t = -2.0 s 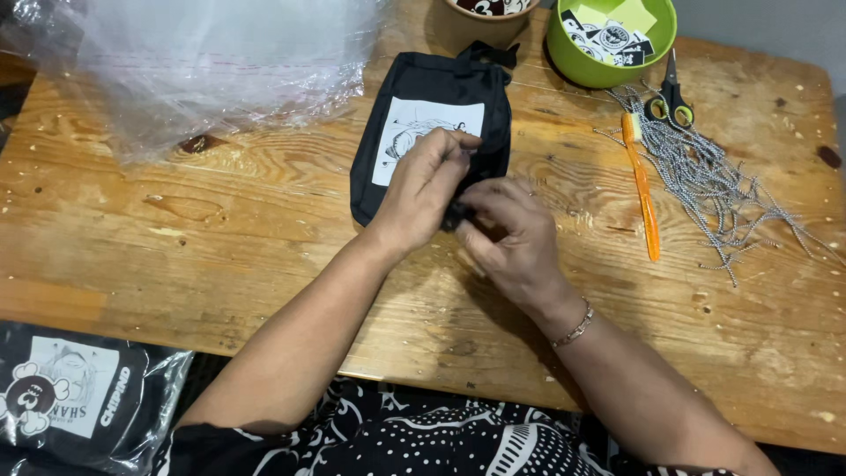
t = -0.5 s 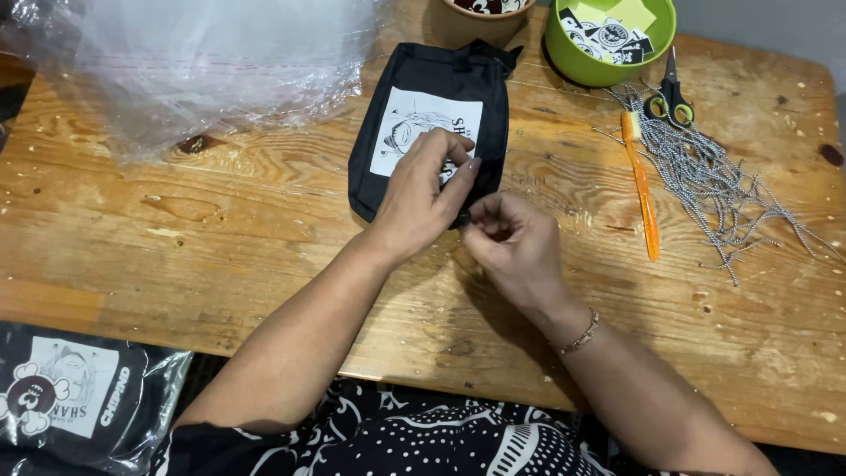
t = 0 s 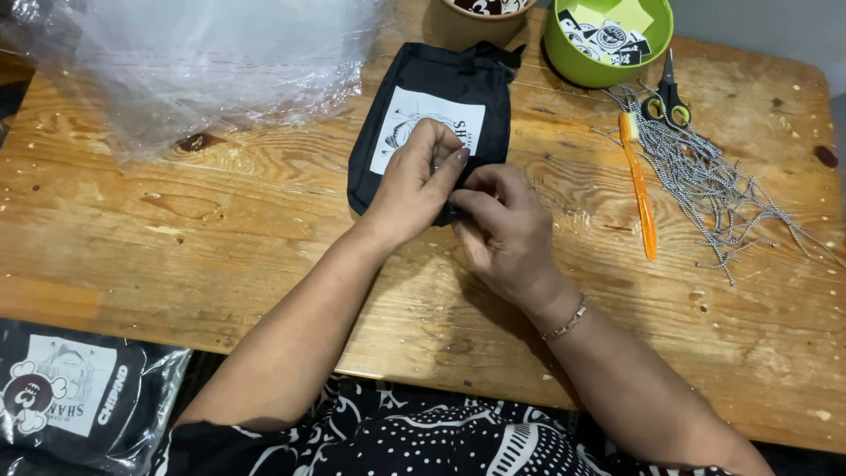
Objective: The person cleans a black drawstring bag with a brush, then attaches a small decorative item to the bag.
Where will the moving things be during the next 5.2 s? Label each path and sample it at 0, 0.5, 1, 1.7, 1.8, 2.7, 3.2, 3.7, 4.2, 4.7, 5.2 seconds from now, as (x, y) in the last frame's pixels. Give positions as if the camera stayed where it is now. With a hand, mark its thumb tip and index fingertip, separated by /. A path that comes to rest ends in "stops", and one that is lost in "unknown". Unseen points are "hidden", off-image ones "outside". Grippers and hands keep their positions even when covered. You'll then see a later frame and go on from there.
black pouch with white printed patch: (431, 134) (434, 149) (435, 130) (435, 124) (434, 123) (446, 126) (443, 123) (444, 123) stops
left hand: (461, 153)/(458, 147) (456, 161)/(459, 151) (467, 213)/(468, 167) (446, 212)/(455, 176) (443, 210)/(452, 179) (451, 212)/(451, 180) (450, 203)/(457, 178) (449, 195)/(458, 167) (455, 199)/(467, 184) (462, 192)/(472, 169) (457, 211)/(471, 185)
right hand: (455, 208)/(453, 202) (471, 217)/(470, 214) (480, 185)/(481, 180) (474, 189)/(471, 178) (473, 192)/(475, 175) (472, 193)/(472, 173) (480, 190)/(481, 167) (491, 191)/(491, 195) (496, 187)/(487, 175) (494, 190)/(502, 206) (491, 193)/(493, 195)

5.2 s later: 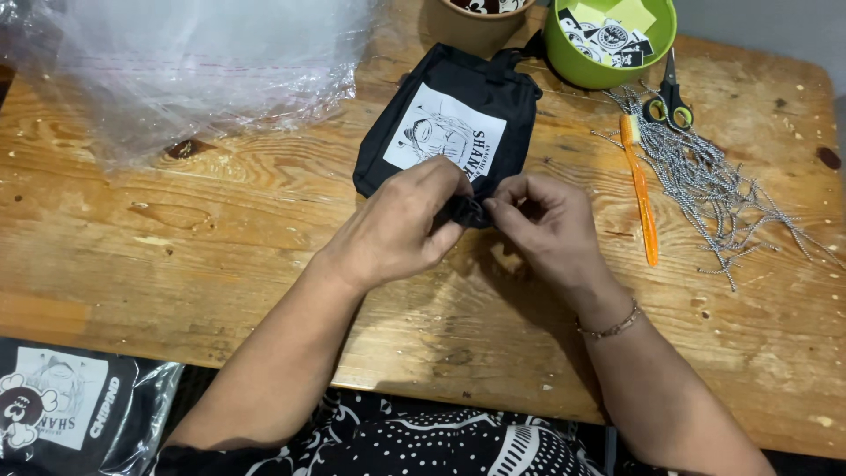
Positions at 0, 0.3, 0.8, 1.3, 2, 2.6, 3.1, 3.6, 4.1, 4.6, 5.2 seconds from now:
left hand: (456, 222)/(469, 195) (460, 229)/(477, 196) (447, 226)/(467, 203) (445, 217)/(461, 206) (462, 221)/(468, 197) (472, 240)/(472, 209) (461, 232)/(472, 201) (444, 242)/(463, 203) (446, 237)/(455, 202) (449, 224)/(455, 197) (489, 261)/(482, 210)
right hand: (490, 202)/(492, 204) (483, 210)/(469, 211) (471, 230)/(473, 209) (462, 224)/(474, 214) (484, 199)/(483, 203) (493, 205)/(495, 224) (477, 219)/(476, 213) (458, 242)/(470, 218) (470, 218)/(460, 211) (482, 207)/(476, 196) (497, 200)/(500, 173)

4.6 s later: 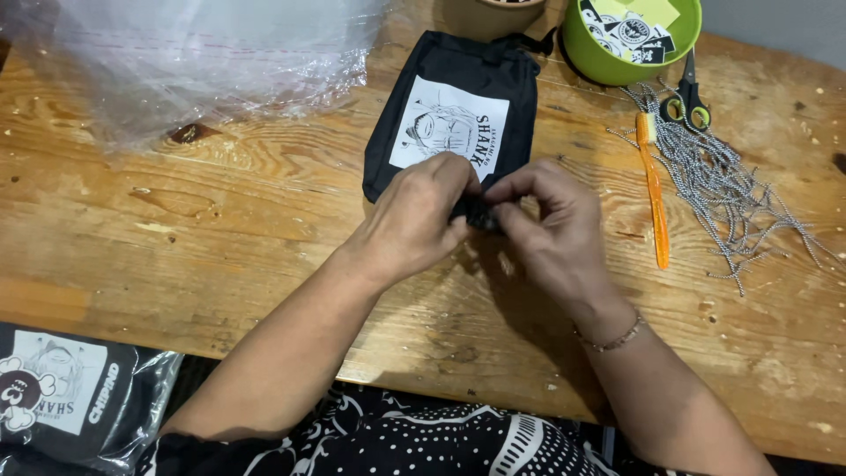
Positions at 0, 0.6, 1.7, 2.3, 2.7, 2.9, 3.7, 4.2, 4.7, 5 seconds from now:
black pouch with white printed patch: (451, 127) (447, 130) (443, 151) (474, 217) (478, 208) (482, 197) (470, 194) (465, 186) (474, 181) (477, 189)
orange toothbrush: (654, 189) (654, 189) (654, 189) (654, 189) (654, 189) (654, 189) (655, 141) (552, 166) (471, 193) (467, 204)
left hand: (460, 220)/(468, 193) (500, 259)/(494, 207) (518, 224)/(511, 164) (477, 209)/(453, 186) (496, 200)/(479, 134) (486, 191)/(461, 129) (421, 146)/(406, 131) (398, 141)/(397, 139) (396, 143)/(390, 131) (402, 162)/(387, 115)
right hand: (496, 204)/(490, 193) (511, 198)/(514, 170) (515, 164)/(514, 166) (539, 195)/(528, 181) (509, 171)/(529, 122) (493, 162)/(504, 113) (664, 154)/(664, 147) (552, 163)/(551, 157) (478, 207)/(464, 192) (467, 200)/(455, 193)

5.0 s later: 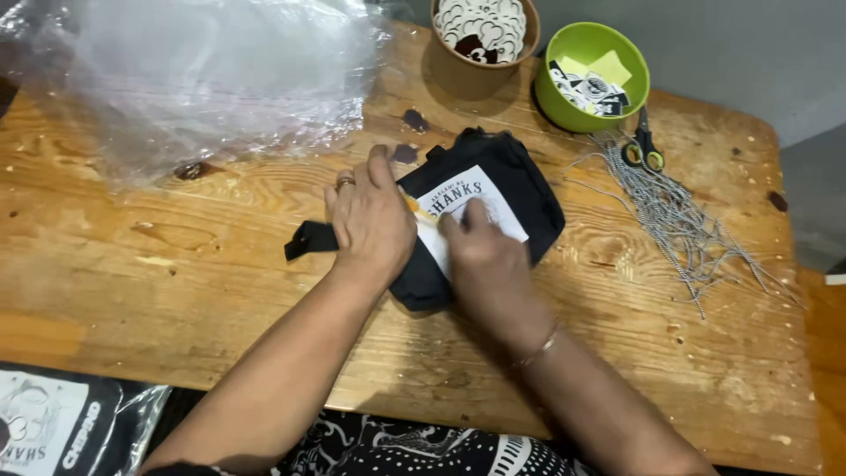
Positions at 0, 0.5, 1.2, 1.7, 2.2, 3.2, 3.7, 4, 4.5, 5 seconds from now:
black pouch with white printed patch: (463, 221) (447, 237) (420, 227) (416, 229) (411, 227) (408, 227) (410, 221) (428, 216) stops
orange toothbrush: (456, 235) (502, 196) (524, 169) (524, 182) (515, 183) (528, 249) (520, 242) (516, 206) (500, 167) (487, 162)
left hand: (393, 197)/(380, 154) (476, 248)/(467, 194) (477, 257)/(448, 154) (462, 273)/(456, 161) (456, 271)/(452, 159) (450, 271)/(455, 173) (461, 267)/(450, 159) (450, 221)/(432, 157) (466, 225)/(420, 168) (469, 226)/(424, 164)
right hand: (456, 232)/(444, 225) (519, 213)/(499, 193) (539, 178)/(535, 172) (532, 194)/(534, 185) (534, 191)/(537, 192) (549, 254)/(541, 257) (530, 251)/(526, 243) (550, 228)/(539, 223) (527, 179)/(512, 174) (514, 174)/(496, 162)

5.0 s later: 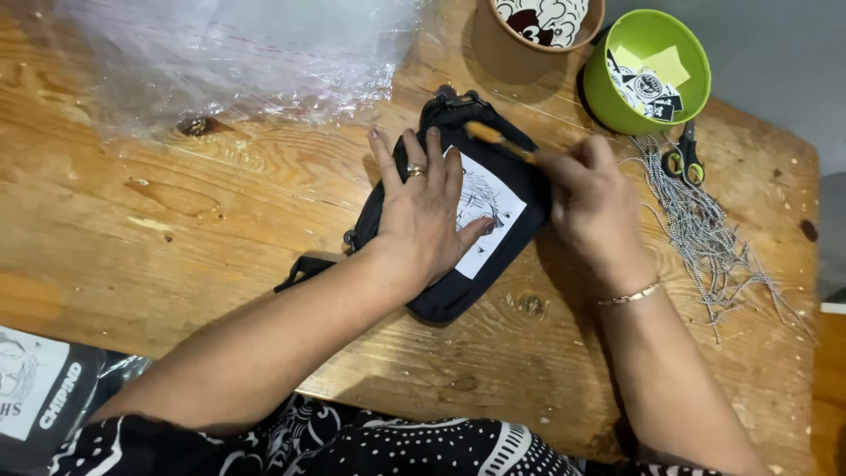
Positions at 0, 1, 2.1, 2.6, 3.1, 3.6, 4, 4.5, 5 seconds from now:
black pouch with white printed patch: (455, 212) (474, 224) (478, 219) (476, 220) (474, 219) (474, 220) (472, 225) (474, 219) (473, 217)
orange toothbrush: (531, 159) (480, 171) (577, 206) (603, 267) (553, 168) (555, 168) (588, 287) (561, 220) (547, 143)
left hand: (493, 221)/(454, 148) (487, 221)/(452, 183) (500, 226)/(474, 155) (497, 233)/(472, 156) (502, 229)/(471, 159) (498, 231)/(474, 155) (505, 225)/(478, 155) (507, 222)/(469, 148) (506, 259)/(467, 153)
right hand: (553, 173)/(534, 157) (513, 207)/(491, 177) (610, 231)/(589, 209) (637, 292)/(620, 270) (569, 188)/(558, 188) (561, 185)/(561, 175) (610, 298)/(596, 304) (588, 226)/(575, 223) (565, 153)/(554, 143)

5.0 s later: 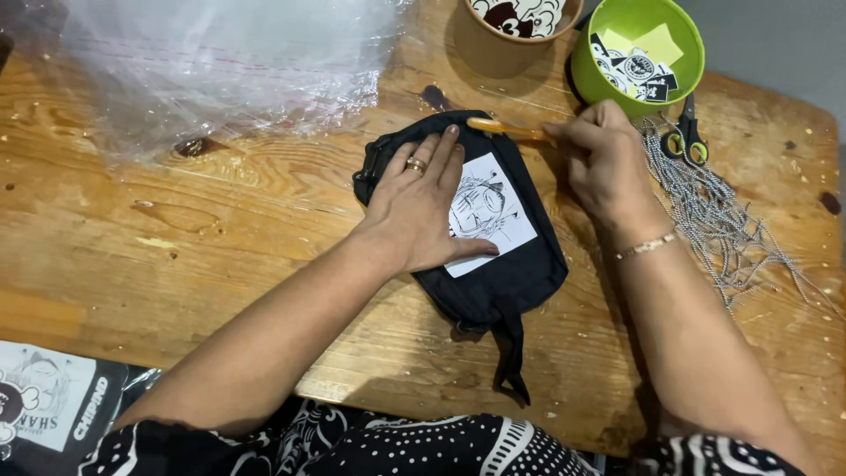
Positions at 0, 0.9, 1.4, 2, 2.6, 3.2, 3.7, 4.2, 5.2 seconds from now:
black pouch with white printed patch: (467, 216) (467, 216) (449, 208) (439, 209) stops
orange toothbrush: (539, 135) (583, 206) (581, 238) (534, 211) (571, 229) (559, 244) (573, 233) (568, 204) (588, 211)
left hand: (501, 255)/(457, 152) (499, 249)/(461, 146) (476, 200)/(438, 168) (463, 219)/(435, 148) (515, 245)/(474, 152) (501, 218)/(480, 158) (500, 242)/(479, 159) (500, 252)/(478, 159) (499, 260)/(486, 165)
right hand: (558, 143)/(546, 134) (609, 219)/(588, 206) (596, 257)/(592, 237) (561, 229)/(547, 215) (590, 242)/(580, 230) (565, 247)/(563, 245) (592, 246)/(580, 234) (581, 212)/(578, 205) (607, 223)/(596, 209)

